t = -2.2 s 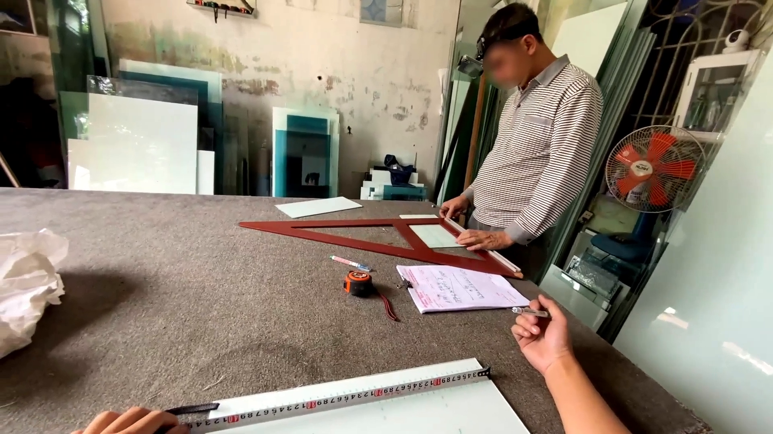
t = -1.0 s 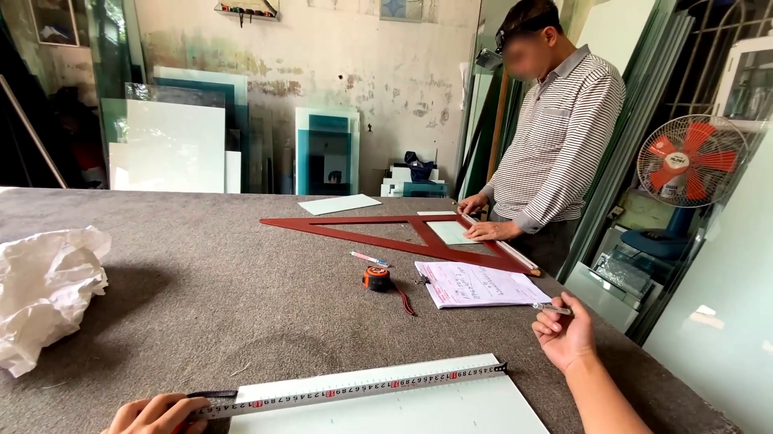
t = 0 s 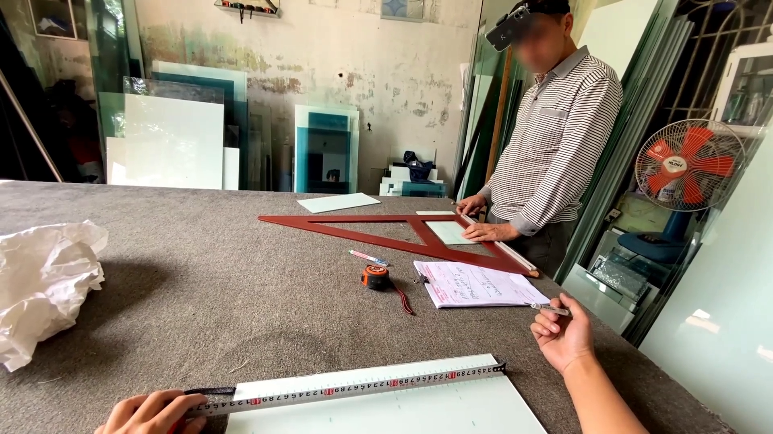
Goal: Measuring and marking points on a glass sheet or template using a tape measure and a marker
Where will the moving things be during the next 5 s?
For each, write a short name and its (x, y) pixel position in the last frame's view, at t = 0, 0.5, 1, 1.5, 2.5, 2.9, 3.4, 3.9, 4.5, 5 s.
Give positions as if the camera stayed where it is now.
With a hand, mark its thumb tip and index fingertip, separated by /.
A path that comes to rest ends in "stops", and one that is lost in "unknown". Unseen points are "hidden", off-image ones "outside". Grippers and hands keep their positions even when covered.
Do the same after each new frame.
white marker pen with green end: (550, 309) (551, 306) (549, 306) (548, 306) (402, 358) (407, 359) (425, 362) stops
extended tape measure with black strap: (343, 389) (347, 386) (354, 385) (355, 384) (352, 379) (351, 378) (360, 379) stops
left hand: (199, 408)/(198, 395) (205, 410)/(206, 400) (216, 403)/(203, 403) (216, 403)/(201, 408) (229, 398)/(209, 402) (233, 395)/(210, 398) (234, 401)/(212, 400) (228, 402)/(210, 400) stops
right hand: (559, 295)/(558, 307) (558, 293)/(558, 305) (557, 292)/(557, 304) (555, 291)/(554, 303) (397, 353)/(395, 353) (405, 348)/(412, 357) (423, 351)/(424, 363) (420, 360)/(418, 367) stops

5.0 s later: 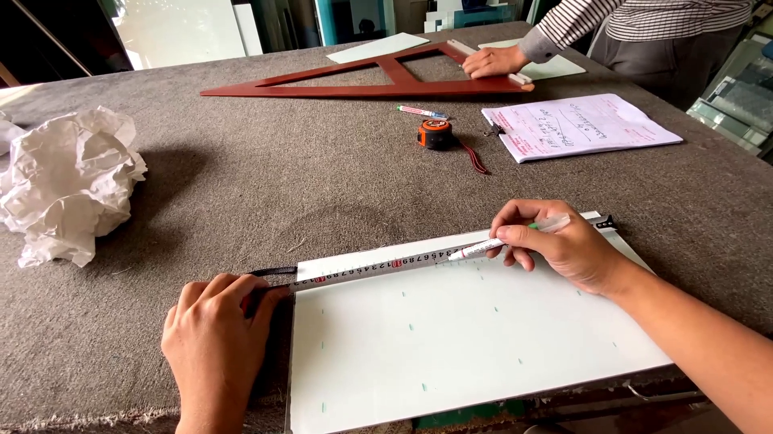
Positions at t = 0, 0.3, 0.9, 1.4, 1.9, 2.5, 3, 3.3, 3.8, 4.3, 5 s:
white marker pen with green end: (506, 239) (502, 243) (500, 244) (500, 244) (495, 244) (491, 246) (492, 241) (486, 247) (485, 247) (483, 241) (477, 248)
right hand: (498, 234)/(495, 242) (494, 239)/(493, 244) (491, 241)/(488, 247) (490, 241)/(489, 248) (485, 241)/(482, 245) (483, 246)/(480, 250) (483, 240)/(482, 244) (478, 248)/(475, 250) (476, 250)/(474, 253) (476, 240)/(471, 245) (468, 247)/(465, 253)

